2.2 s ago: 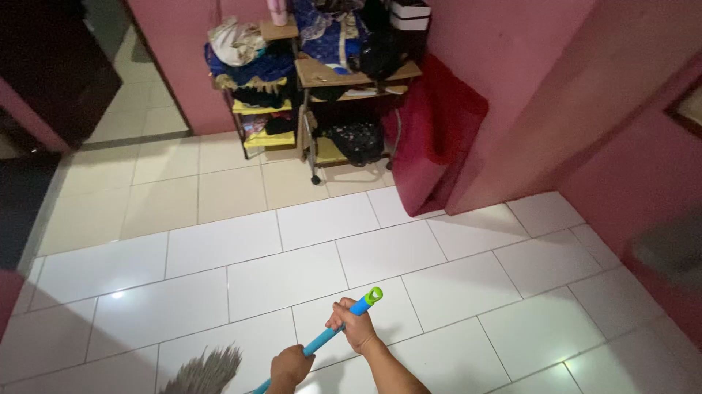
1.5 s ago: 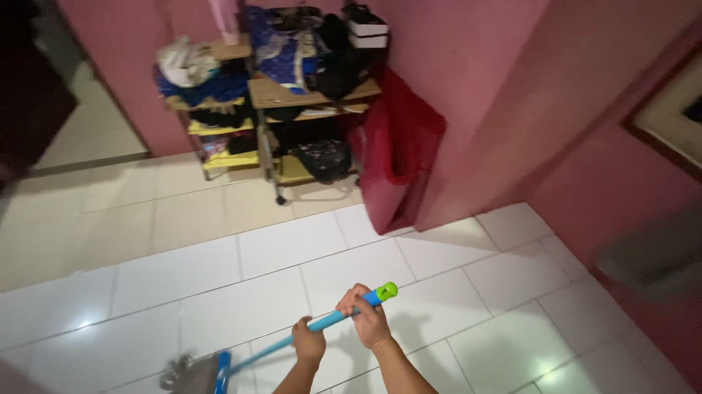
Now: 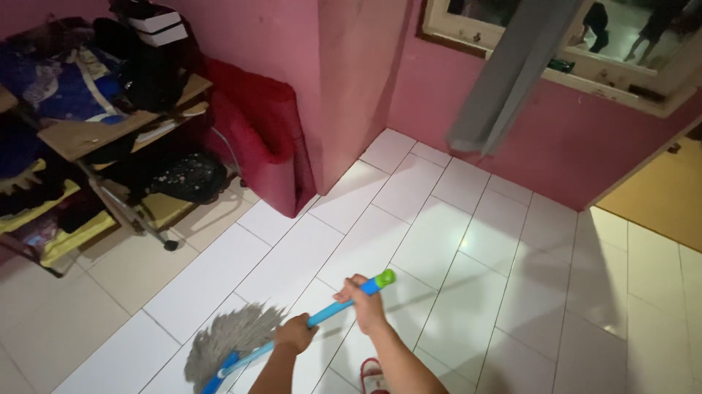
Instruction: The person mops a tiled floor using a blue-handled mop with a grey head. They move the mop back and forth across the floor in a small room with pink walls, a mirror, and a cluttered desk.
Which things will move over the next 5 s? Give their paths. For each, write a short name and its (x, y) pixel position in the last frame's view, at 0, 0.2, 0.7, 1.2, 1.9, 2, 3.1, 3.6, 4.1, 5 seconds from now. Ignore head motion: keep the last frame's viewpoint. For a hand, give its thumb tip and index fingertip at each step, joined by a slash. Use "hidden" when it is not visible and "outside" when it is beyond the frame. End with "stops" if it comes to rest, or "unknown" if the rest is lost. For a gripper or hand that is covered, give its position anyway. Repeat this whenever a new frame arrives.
blue-handled mop with grey head: (263, 349) (225, 388) outside (312, 393) outside outside outside outside outside (432, 314)
left hand: (318, 327)/(309, 328) (281, 353)/(272, 353) outside (353, 369)/(339, 348) outside outside outside outside outside (468, 335)/(462, 327)
right hand: (345, 281)/(346, 289) (297, 313)/(301, 322) (263, 370)/(272, 380) (398, 371)/(406, 384) outside outside outside outside outside (522, 333)/(516, 343)

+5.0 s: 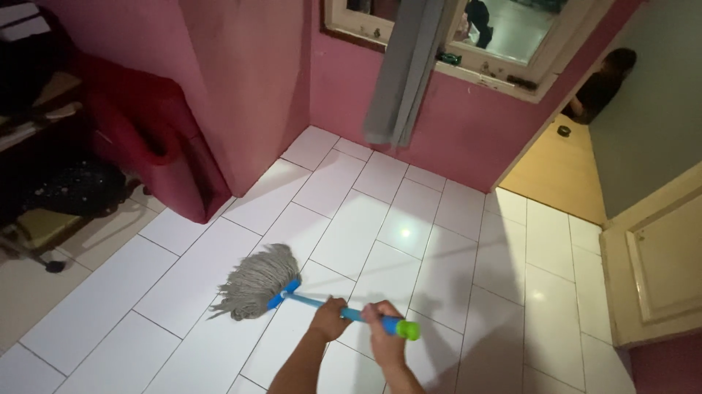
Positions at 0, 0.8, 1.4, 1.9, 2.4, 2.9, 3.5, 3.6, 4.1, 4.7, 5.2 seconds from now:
blue-handled mop with grey head: (305, 300) (201, 355) outside outside outside outside (184, 259) (195, 258) (122, 300) outside outside
left hand: (353, 316)/(348, 310) (279, 351)/(273, 346) (164, 381)/(159, 383) outside outside (89, 387)/(81, 367) (238, 260)/(244, 254) (256, 257)/(256, 258) (188, 286)/(194, 287) (86, 327)/(95, 325) outside
right hand: (369, 305)/(366, 316) (300, 331)/(297, 346) (152, 351)/(158, 364) outside outside (16, 365)/(47, 353) (237, 238)/(245, 242) (251, 231)/(261, 234) (219, 244)/(226, 255) (73, 280)/(85, 292) outside

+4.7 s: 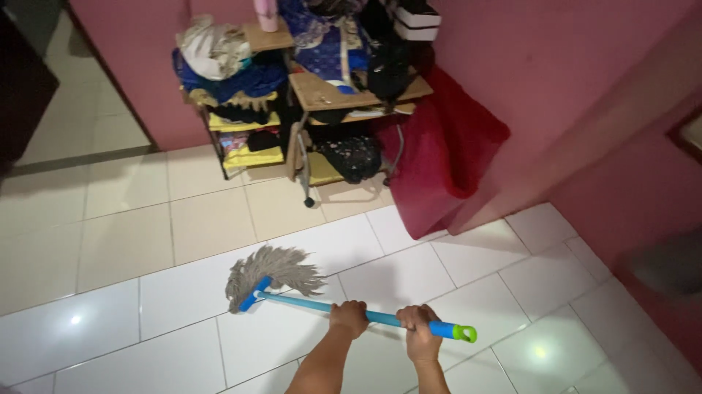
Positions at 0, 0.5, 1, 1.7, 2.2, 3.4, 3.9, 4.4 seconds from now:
blue-handled mop with grey head: (309, 304) (231, 297) (136, 360) outside (212, 342) (368, 257) (298, 253) (219, 257)
left hand: (361, 318)/(361, 316) (284, 294)/(289, 292) (207, 320)/(203, 320) (181, 365)/(183, 375) (257, 305)/(253, 295) (417, 265)/(411, 272) (356, 259)/(348, 261) (279, 246)/(274, 254)
right hand: (414, 308)/(419, 327) (315, 269)/(325, 284) (207, 281)/(218, 296) (149, 324)/(175, 331) (264, 259)/(281, 272) (461, 241)/(468, 257) (388, 225)/(392, 242) (299, 211)/(305, 220)

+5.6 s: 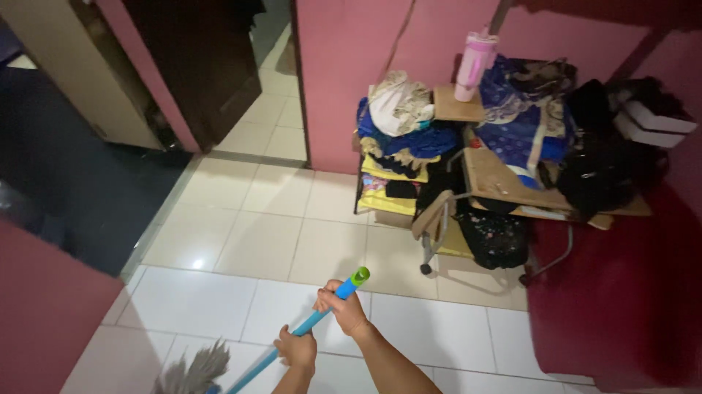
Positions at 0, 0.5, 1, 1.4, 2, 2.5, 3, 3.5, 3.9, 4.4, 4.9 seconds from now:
blue-handled mop with grey head: (259, 368) (366, 280) (445, 292) (396, 286) (308, 263) (226, 262) (174, 308) (245, 325) (351, 332) (447, 390) (362, 386)
left hand: (306, 329)/(285, 326) (405, 291)/(396, 271) (494, 317)/(488, 313) (450, 312)/(438, 310) (360, 284)/(355, 281) (282, 271)/(278, 273) (232, 303)/(236, 304) (314, 305)/(298, 306) (409, 342)/(405, 324) outside outside
right hand: (318, 291)/(329, 302) (436, 270)/(436, 280) (544, 293)/(539, 309) (504, 296)/(504, 315) (386, 261)/(391, 277) (286, 246)/(287, 257) (238, 271)/(243, 285) (333, 291)/(332, 312) (454, 337)/(448, 356) outside outside

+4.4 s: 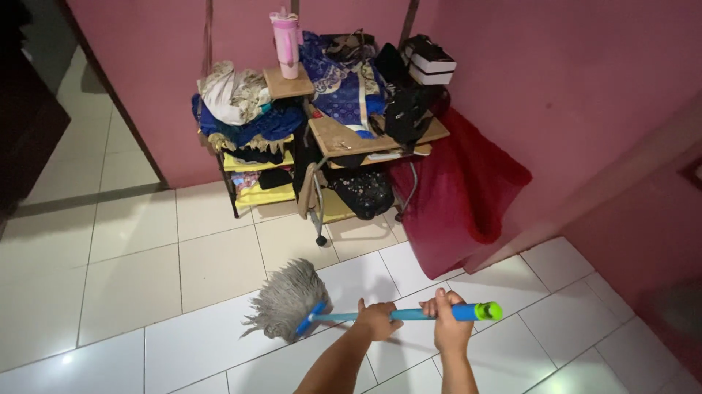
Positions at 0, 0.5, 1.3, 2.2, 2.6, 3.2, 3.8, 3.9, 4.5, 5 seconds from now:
blue-handled mop with grey head: (342, 317) (273, 356) outside outside outside (382, 380) outside outside outside outside
left hand: (400, 321)/(394, 318) (345, 357)/(339, 343) outside outside (281, 393)/(277, 384) (445, 387)/(438, 369) outside outside outside outside
right hand: (441, 290)/(441, 313) (396, 321)/(396, 340) (186, 387)/(200, 391) outside outside outside outside outside outside outside

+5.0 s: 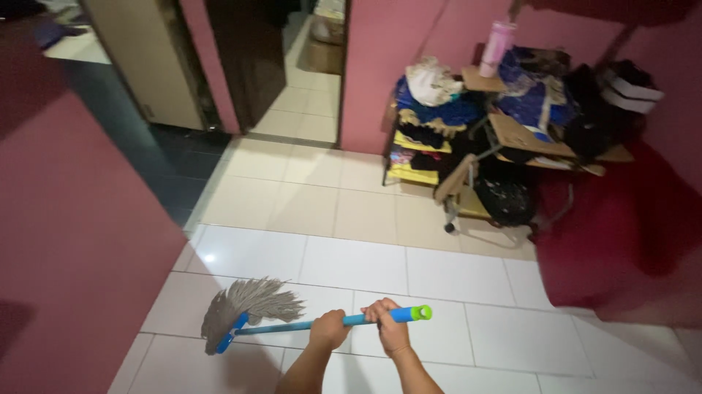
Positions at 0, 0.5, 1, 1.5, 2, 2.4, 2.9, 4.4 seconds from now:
blue-handled mop with grey head: (285, 327) (245, 350) (327, 371) (459, 375) outside outside outside outside
left hand: (351, 324)/(342, 324) (307, 340)/(301, 341) (381, 363)/(375, 349) (500, 390)/(495, 364) outside outside outside outside
right hand: (375, 301)/(378, 316) (320, 324)/(328, 341) (421, 353)/(429, 376) outside outside outside outside outside

